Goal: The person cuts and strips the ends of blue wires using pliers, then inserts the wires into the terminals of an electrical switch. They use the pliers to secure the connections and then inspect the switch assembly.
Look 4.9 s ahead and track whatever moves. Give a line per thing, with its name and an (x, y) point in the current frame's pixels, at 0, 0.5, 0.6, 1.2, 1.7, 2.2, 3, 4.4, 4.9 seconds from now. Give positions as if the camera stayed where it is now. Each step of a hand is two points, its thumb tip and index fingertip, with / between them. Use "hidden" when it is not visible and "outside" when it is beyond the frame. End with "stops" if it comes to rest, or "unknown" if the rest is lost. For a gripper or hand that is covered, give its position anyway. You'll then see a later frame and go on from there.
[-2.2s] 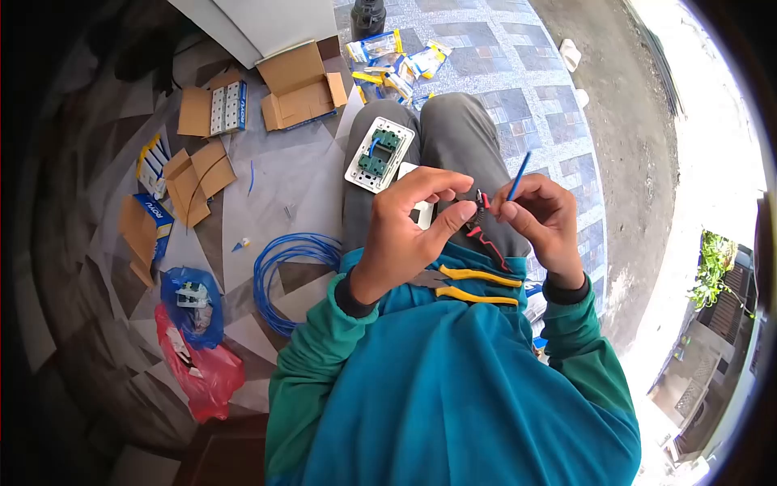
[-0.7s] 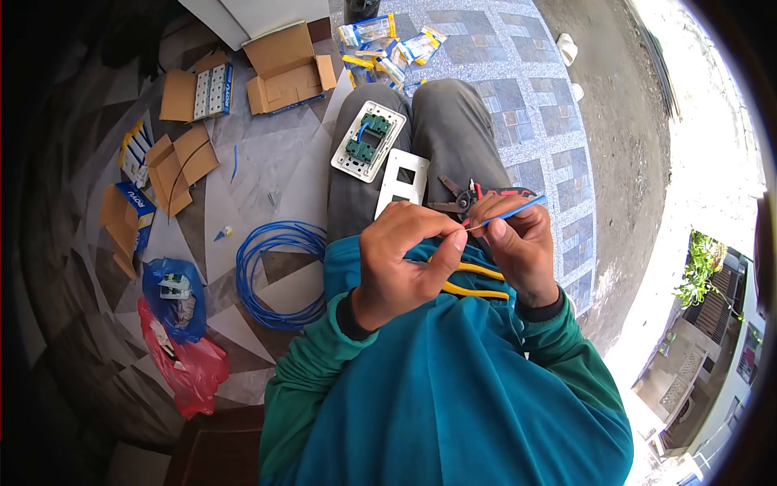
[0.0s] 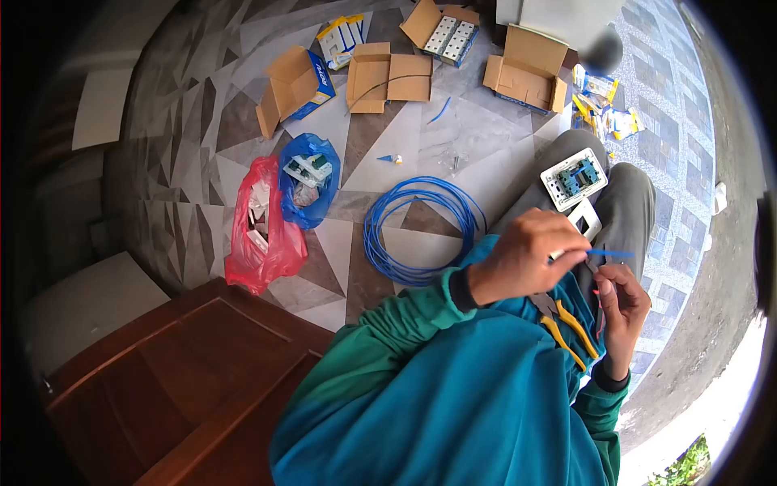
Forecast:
coil of blue wire: (421, 231) (421, 231) (421, 231) (405, 250) (405, 249) (401, 250) (403, 248) (380, 249) (381, 251)
short blue wire piece: (600, 253) (459, 123) stops
short blue wire piece: hidden hidden hidden hidden hidden hidden (458, 194) (498, 203) (479, 202)
left hand: (579, 252)/(582, 245) (398, 159)/(385, 130) (397, 181)/(388, 152) (416, 195)/(422, 185) (455, 190)/(459, 181) (364, 225)/(350, 214) (368, 256)/(365, 252) (427, 227)/(429, 214) (485, 197)/(497, 178)
right hand: (603, 280)/(600, 273) (596, 275)/(597, 268) (601, 270)/(602, 263) (571, 252)/(573, 242) (545, 259)/(543, 248) (462, 217)/(466, 210) (443, 179)/(436, 177) (500, 236)/(489, 230) (487, 232)/(484, 227)

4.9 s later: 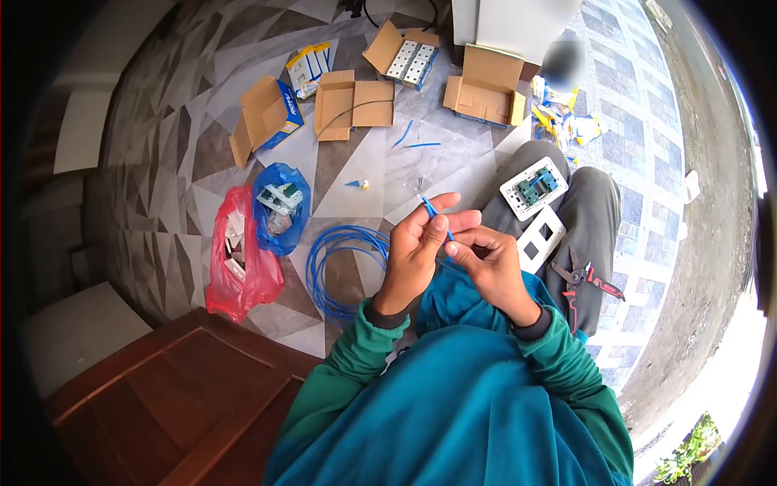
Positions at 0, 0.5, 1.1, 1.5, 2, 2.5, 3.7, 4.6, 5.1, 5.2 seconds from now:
coil of blue wire: (351, 272) (420, 276) (360, 264) (367, 265) (378, 266) (388, 266) hidden hidden hidden hidden
short blue wire piece: (438, 220) (369, 224) (423, 224) (422, 224) (453, 239) (475, 236) hidden hidden hidden hidden
left hand: (442, 214)/(454, 195) (419, 200)/(430, 178) (427, 200)/(438, 182) (436, 200)/(448, 195) (480, 224)/(473, 219) (503, 228)/(497, 213) (501, 234)/(506, 233) stops
right hand: (448, 247)/(445, 243) (432, 250)/(424, 260) (444, 248)/(439, 246) (457, 247)/(458, 243) (488, 218)/(484, 212) (512, 212)/(506, 200) (527, 239)/(524, 216) (523, 231)/(523, 206) (522, 228)/(523, 198) (519, 225)/(521, 196)

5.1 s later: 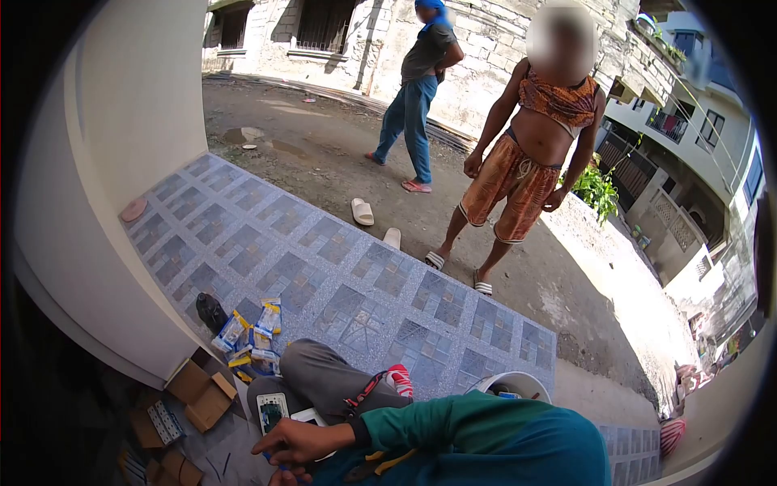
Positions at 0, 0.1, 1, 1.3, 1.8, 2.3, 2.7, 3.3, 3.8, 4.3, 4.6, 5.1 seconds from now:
red and black wire stripper: (367, 391) (367, 391) (367, 391) (367, 391) (367, 391) (367, 391) (367, 391) (366, 424) (330, 474) outside outside outside
short blue wire piece: hidden hidden (307, 433) (312, 430) (310, 410) (294, 429) (249, 479) stops
left hand: (286, 471)/(289, 462) (286, 471)/(290, 463) (279, 466)/(285, 456) (281, 465)/(287, 456) (291, 465)/(295, 459) (274, 480)/(284, 481) outside outside outside outside stops
right hand: (277, 463)/(257, 452) (276, 462)/(256, 452) (269, 453)/(258, 442) (271, 453)/(257, 442) (266, 433)/(259, 423) (249, 452)/(243, 442) (289, 436)/(258, 391) (377, 447)/(337, 415) (347, 483)/(328, 485) outside outside outside

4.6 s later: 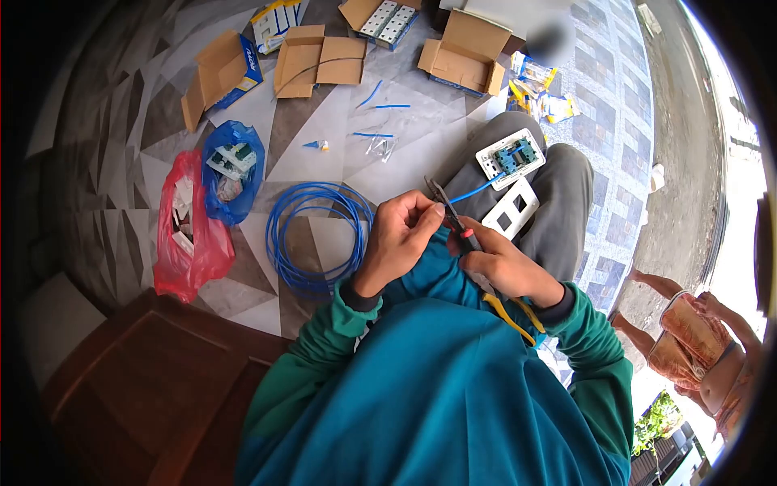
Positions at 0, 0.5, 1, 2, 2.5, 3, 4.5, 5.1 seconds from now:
red and black wire stripper: (463, 230) (459, 230) (467, 238) (591, 270) stops
short blue wire piece: hidden hidden (436, 138) (409, 164) (397, 175) (411, 195) (423, 189) (434, 172)
left hand: (440, 208)/(435, 219) (435, 205)/(432, 217) (394, 197)/(405, 204) (356, 185)/(360, 179) (392, 184)/(392, 178) (408, 188)/(411, 188) (423, 205)/(427, 200) (419, 203)/(423, 202)
right hand: (464, 262)/(448, 226) (460, 259)/(446, 224) (475, 269)/(471, 250) (415, 119)/(414, 116) (405, 187)/(391, 156) (416, 182)/(408, 169) (423, 176)/(417, 165) (435, 151)/(434, 141)

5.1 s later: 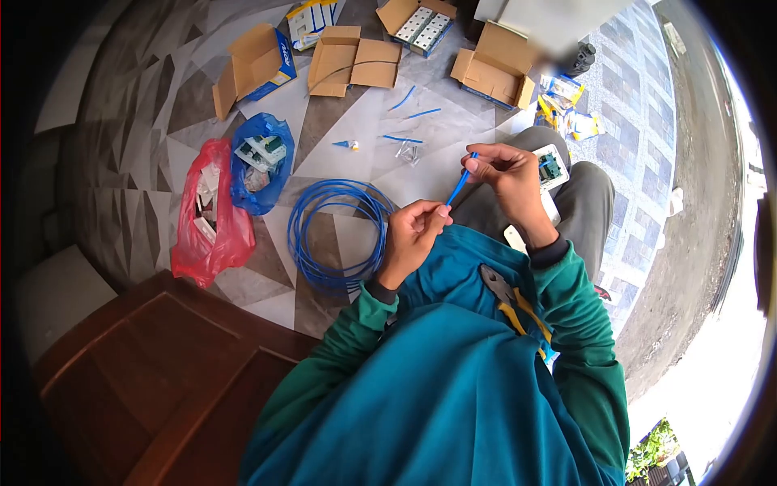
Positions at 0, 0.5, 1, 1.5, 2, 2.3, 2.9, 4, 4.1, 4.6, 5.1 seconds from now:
red and black wire stripper: (602, 293) (602, 293) (602, 293) (602, 293) (602, 293) (576, 283) (443, 245) (453, 227) (474, 238) (630, 277) (655, 268)
coil of blue wire: (339, 234) (343, 233) (346, 233) (347, 232) (355, 229) (341, 230) (326, 231) (333, 229) (337, 227) (355, 224) (355, 224)
short blue wire piece: (461, 181) (454, 178) (453, 179) (453, 178) (459, 157) stops
short blue wire piece: hidden hidden hidden hidden hidden hidden hidden (454, 169) (454, 169) (458, 142) (486, 124)
right hand: (466, 160)/(465, 151) (465, 159)/(464, 148) (467, 157)/(464, 147) (466, 156)/(464, 147) (558, 298)/(602, 253) (561, 317)/(601, 283) (461, 275)/(450, 263) (457, 258)/(461, 248) (478, 272)/(472, 252) (579, 304)/(594, 260) (582, 270)/(590, 253)

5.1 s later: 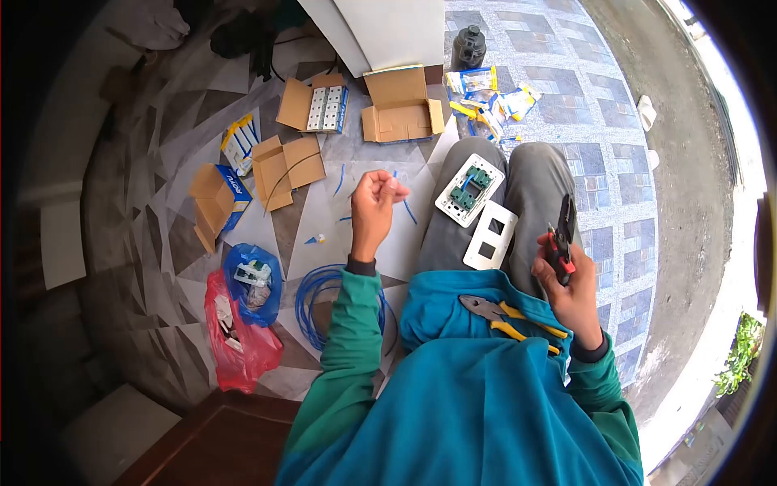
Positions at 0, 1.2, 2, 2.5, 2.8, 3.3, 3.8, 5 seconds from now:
red and black wire stripper: (562, 253) (517, 205) (515, 224) (518, 227) (517, 225) (510, 231) stops
short blue wire piece: (393, 179) (466, 202) (470, 193) (467, 196) (471, 191) (457, 204) stops
left hand: (393, 178)/(393, 177) (450, 213)/(452, 209) (481, 187)/(478, 186) (483, 190)/(477, 186) (472, 187)/(469, 180) (477, 196)/(471, 193) (477, 194)/(473, 188) (472, 198)/(469, 201)
right hand: (539, 264)/(541, 243) (477, 221)/(481, 191) (496, 252)/(480, 232) (491, 255)/(484, 230) (494, 251)/(490, 239) (489, 253)/(487, 233) stops

